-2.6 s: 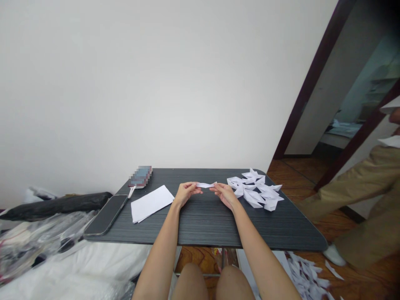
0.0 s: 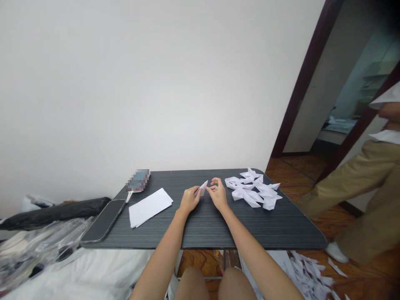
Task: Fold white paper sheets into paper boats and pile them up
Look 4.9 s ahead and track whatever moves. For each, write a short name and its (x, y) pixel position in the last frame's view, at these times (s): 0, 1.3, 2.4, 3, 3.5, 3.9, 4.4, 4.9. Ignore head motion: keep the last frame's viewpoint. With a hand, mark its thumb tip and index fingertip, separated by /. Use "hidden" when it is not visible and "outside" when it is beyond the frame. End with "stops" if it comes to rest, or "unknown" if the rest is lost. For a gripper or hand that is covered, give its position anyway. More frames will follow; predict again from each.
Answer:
left hand: (202, 190)/(205, 189) (204, 191)/(206, 191) (203, 191)/(206, 188) (200, 188)/(202, 184) (199, 187)/(201, 182) (201, 188)/(200, 179) (199, 186)/(202, 186) (201, 187)/(203, 192)
right hand: (207, 187)/(210, 181) (205, 189)/(206, 185) (207, 189)/(206, 190) (206, 187)/(203, 182) (209, 186)/(205, 180) (209, 189)/(203, 183) (209, 191)/(201, 186) (208, 192)/(200, 190)

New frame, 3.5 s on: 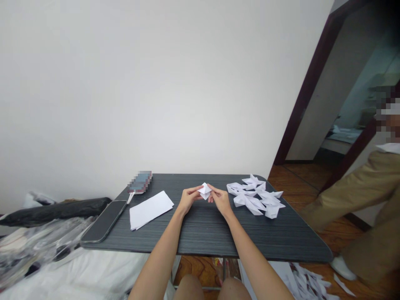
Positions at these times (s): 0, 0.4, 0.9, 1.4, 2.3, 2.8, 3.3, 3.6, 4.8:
folded white paper: (205, 191) (203, 193) (203, 196) (205, 200) (205, 196) (205, 196) (206, 197) (203, 192) (208, 198)
left hand: (201, 191)/(203, 186) (203, 192)/(202, 183) (201, 190)/(203, 191) (202, 191)/(204, 197) (209, 198)/(209, 195) (210, 202)/(209, 193) (205, 193)/(207, 197) (199, 188)/(202, 197) (211, 202)/(211, 201)
right hand: (211, 191)/(207, 185) (211, 194)/(204, 187) (211, 195)/(202, 190) (209, 197)/(202, 194) (209, 192)/(208, 194) (207, 194)/(207, 197) (208, 192)/(209, 199) (208, 193)/(205, 191) (211, 190)/(208, 195)

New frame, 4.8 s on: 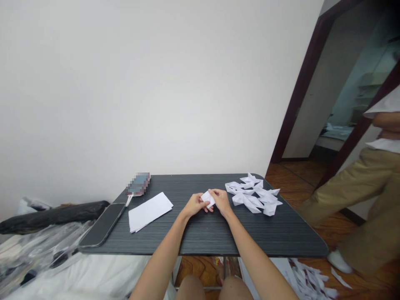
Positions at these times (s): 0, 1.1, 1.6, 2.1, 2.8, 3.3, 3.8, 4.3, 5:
left hand: (211, 202)/(210, 201) (201, 191)/(200, 193) (202, 192)/(203, 189) (203, 192)/(204, 191) (200, 193)/(202, 192) (202, 193)/(202, 193) (204, 196)/(202, 189) (202, 195)/(205, 199) (199, 204)/(206, 203)
right hand: (210, 190)/(207, 195) (207, 192)/(206, 186) (208, 192)/(207, 192) (209, 191)/(207, 189) (212, 193)/(208, 192) (210, 195)/(207, 197) (209, 192)/(207, 194) (208, 193)/(205, 194) (210, 204)/(203, 203)

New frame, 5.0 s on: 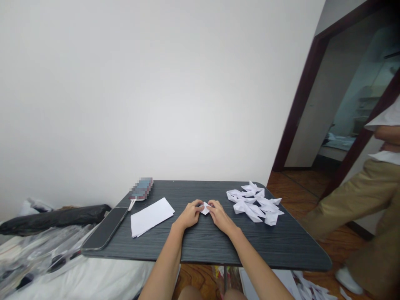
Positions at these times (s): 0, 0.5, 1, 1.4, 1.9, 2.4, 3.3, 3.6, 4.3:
left hand: (200, 210)/(207, 209) (201, 210)/(208, 208) (206, 216)/(208, 208) (206, 212)/(208, 207) (204, 209)/(209, 206) (205, 213)/(211, 210) (203, 208)/(204, 210) (200, 205)/(203, 206) (198, 205)/(199, 208)

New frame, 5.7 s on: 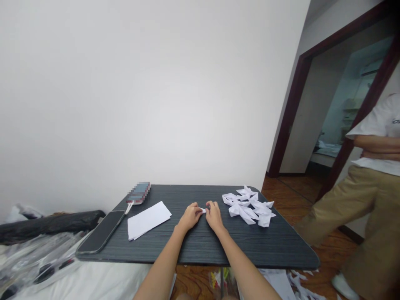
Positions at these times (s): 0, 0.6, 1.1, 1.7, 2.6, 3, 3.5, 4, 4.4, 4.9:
folded white paper: (203, 211) (202, 201) (201, 201) (202, 202) (202, 199) (202, 200) (204, 199) stops
left hand: (203, 211)/(205, 213) (201, 202)/(202, 205) (201, 199)/(201, 203) (202, 200)/(202, 202) (201, 197)/(202, 196) (199, 196)/(201, 196) (204, 200)/(205, 200) stops
right hand: (209, 209)/(206, 207) (204, 203)/(203, 205) (202, 204)/(202, 208) (203, 203)/(202, 209) (205, 198)/(202, 196) (205, 200)/(202, 198) (206, 198)/(205, 194) (205, 199)/(204, 197) stops

